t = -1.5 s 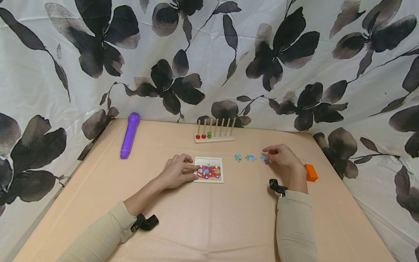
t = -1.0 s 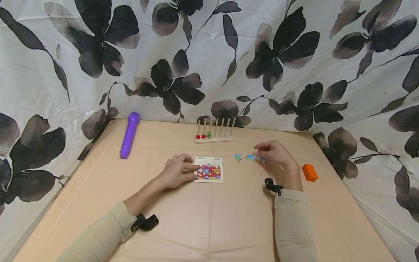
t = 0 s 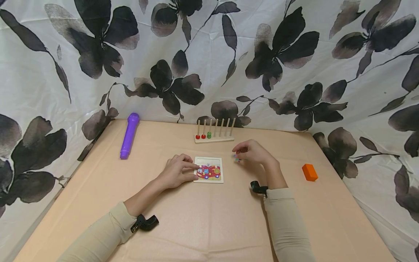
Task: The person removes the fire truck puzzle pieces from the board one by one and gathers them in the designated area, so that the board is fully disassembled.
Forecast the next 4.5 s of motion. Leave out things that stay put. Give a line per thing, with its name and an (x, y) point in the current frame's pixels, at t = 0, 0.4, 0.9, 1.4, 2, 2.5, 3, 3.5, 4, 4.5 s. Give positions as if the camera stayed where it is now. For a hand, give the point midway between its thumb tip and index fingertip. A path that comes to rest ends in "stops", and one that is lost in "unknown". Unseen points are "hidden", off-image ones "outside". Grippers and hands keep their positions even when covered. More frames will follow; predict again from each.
right hand: (234, 154) (226, 154) (213, 158) (205, 163) (200, 170) (201, 171) (201, 171) (201, 171) stops

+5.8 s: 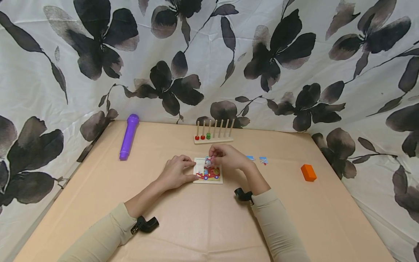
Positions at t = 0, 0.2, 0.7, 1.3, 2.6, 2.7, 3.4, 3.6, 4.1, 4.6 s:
purple and white jigsaw piece: (208, 162) (213, 159) (224, 156) (234, 156) (238, 167) (239, 168) stops
right hand: (210, 160) (215, 158) (226, 155) (236, 155) (239, 166) (239, 166) (240, 168) stops

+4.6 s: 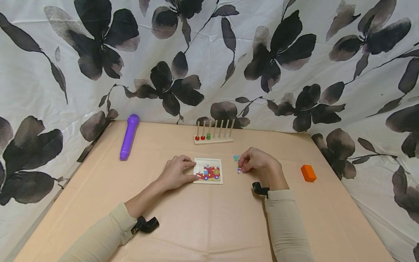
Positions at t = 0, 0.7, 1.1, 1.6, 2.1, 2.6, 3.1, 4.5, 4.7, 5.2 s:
right hand: (241, 171) (240, 168) (235, 156) (227, 152) (218, 155) (211, 160) (207, 164) (204, 171) stops

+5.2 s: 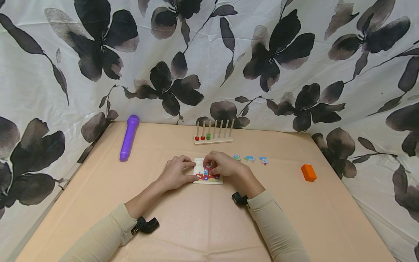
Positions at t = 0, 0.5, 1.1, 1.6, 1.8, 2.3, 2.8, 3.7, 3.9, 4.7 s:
red and blue jigsaw piece: (208, 171) (208, 171) (208, 170) (207, 170) (208, 170) (211, 167) (219, 163) (238, 158) (240, 158) (251, 165)
right hand: (205, 171) (205, 170) (205, 170) (204, 170) (205, 169) (208, 164) (218, 159) (237, 155) (241, 156) (250, 161)

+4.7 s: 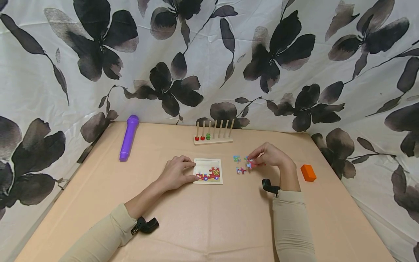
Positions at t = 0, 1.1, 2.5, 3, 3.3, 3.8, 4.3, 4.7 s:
right hand: (250, 162) (250, 167) (250, 168) (250, 168) (251, 166) (245, 153) (233, 153) (225, 155)

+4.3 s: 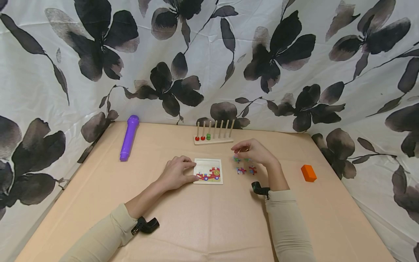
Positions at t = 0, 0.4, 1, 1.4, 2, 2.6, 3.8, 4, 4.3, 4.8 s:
right hand: (234, 153) (225, 155) (218, 159) (215, 165) (213, 171) stops

